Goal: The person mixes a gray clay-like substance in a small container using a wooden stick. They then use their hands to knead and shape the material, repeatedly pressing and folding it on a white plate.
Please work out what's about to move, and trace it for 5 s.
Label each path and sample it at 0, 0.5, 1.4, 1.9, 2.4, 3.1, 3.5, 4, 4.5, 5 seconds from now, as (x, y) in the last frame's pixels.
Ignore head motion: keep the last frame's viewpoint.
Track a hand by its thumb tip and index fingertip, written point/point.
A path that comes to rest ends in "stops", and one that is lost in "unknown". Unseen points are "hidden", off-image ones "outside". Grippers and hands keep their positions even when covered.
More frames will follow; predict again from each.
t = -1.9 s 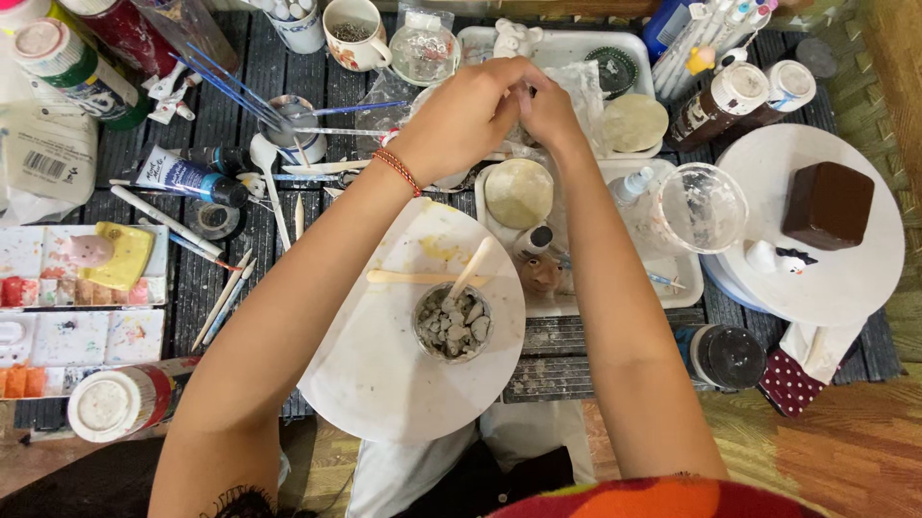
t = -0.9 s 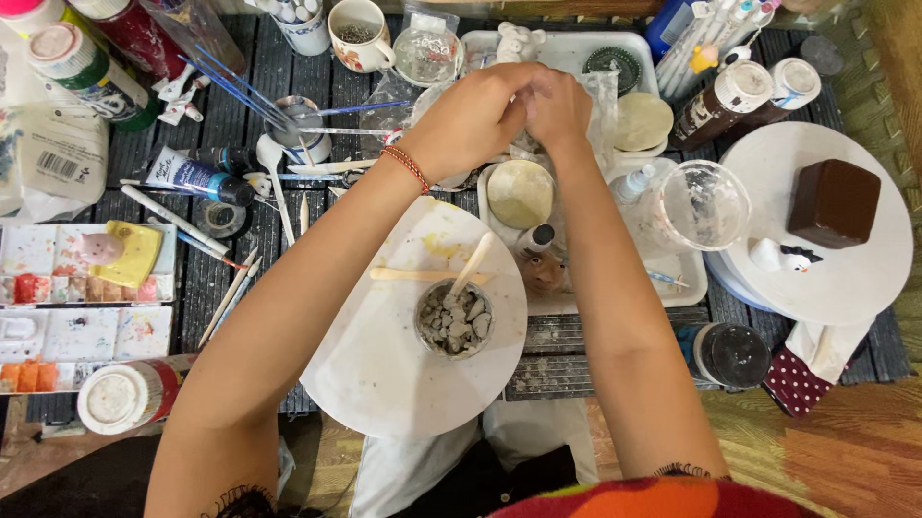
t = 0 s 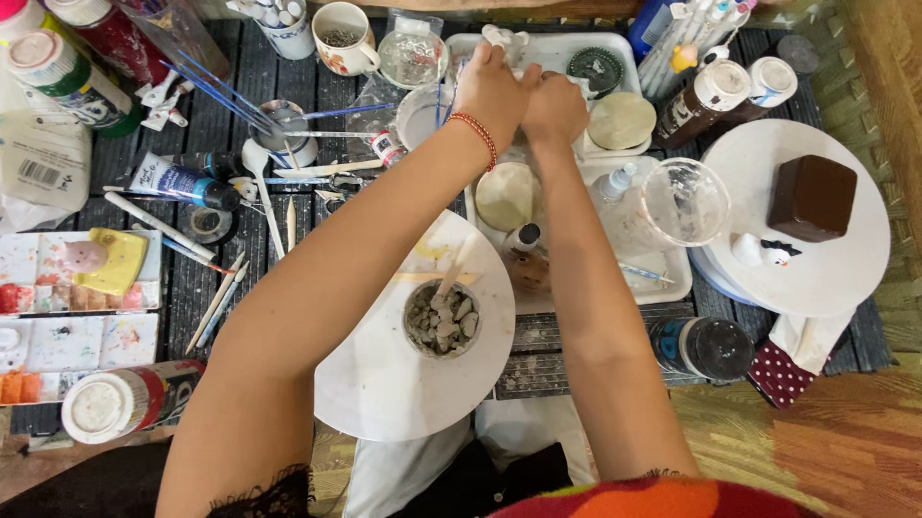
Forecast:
gray clay lump: hidden hidden (541, 77) (547, 66) (516, 117) (428, 264) (424, 320) (408, 323) (411, 325) (381, 319)
clear plastic clay wrapper: (536, 81) (533, 94) (523, 120) (517, 128) stops
left hand: (499, 118)/(529, 62) (490, 77)/(478, 65) (513, 72)/(514, 43) (525, 59)/(527, 48) unknown
right hand: (532, 65)/(535, 87) (558, 52)/(535, 97) (569, 47)/(550, 52) (575, 57)/(566, 43) (540, 62)/(557, 47) (489, 148)/(488, 133) (486, 288)/(473, 275) (422, 343)/(441, 301) (416, 354)/(448, 347) (442, 314)/(447, 317)

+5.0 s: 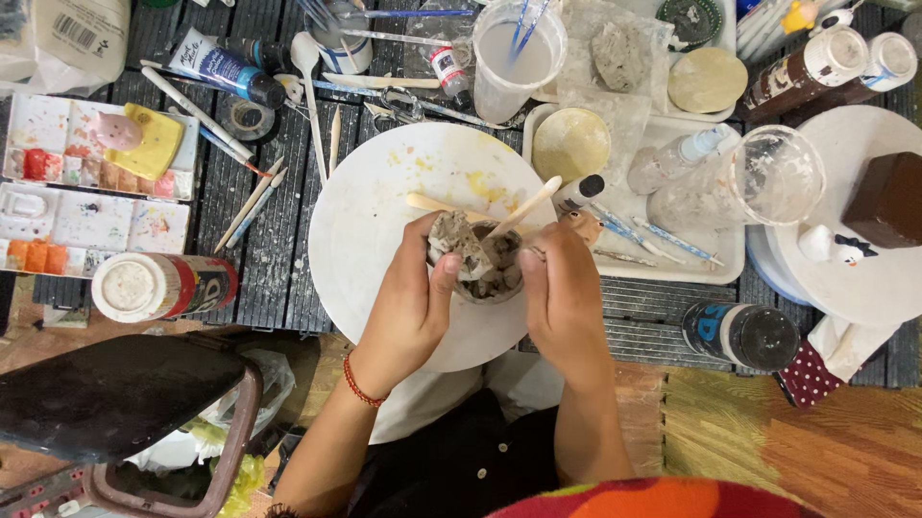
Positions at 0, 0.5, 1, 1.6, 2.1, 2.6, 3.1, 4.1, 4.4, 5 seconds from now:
gray clay lump: (460, 245) (454, 242) (463, 241) (480, 245) (512, 276) (515, 275) (486, 239) (475, 250) (466, 252) (482, 254)
left hand: (453, 256)/(446, 216) (448, 250)/(443, 213) (461, 254)/(452, 220) (502, 274)/(481, 224) (518, 313)/(516, 254) (525, 314)/(522, 265) (487, 265)/(480, 222) (484, 272)/(466, 230) (469, 259)/(462, 236) (472, 230)/(481, 238)
right hand: (522, 252)/(525, 256) (495, 268)/(517, 257) (497, 268)/(502, 247) (506, 265)/(523, 258) (527, 266)/(529, 245) (548, 249)/(538, 240) (531, 251)/(536, 247) (511, 269)/(508, 241) (529, 272)/(519, 252) (492, 256)/(496, 259)

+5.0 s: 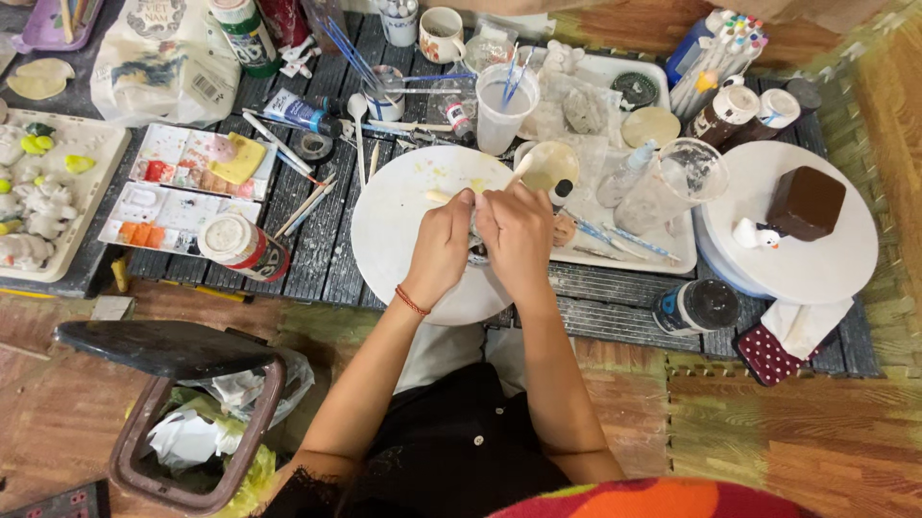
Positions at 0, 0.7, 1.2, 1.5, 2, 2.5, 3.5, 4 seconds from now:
left hand: (465, 197)/(473, 216) (456, 188)/(468, 198) (454, 182)/(472, 198) (454, 182)/(469, 197) (453, 182)/(468, 194) (445, 182)/(465, 198) (440, 186)/(459, 201) (439, 188)/(459, 200)
right hand: (477, 197)/(482, 211) (489, 212)/(506, 188) (495, 211)/(504, 199) (491, 206)/(499, 203) (487, 203)/(498, 208) (501, 210)/(508, 202) (502, 211)/(507, 199) (494, 214)/(496, 200)

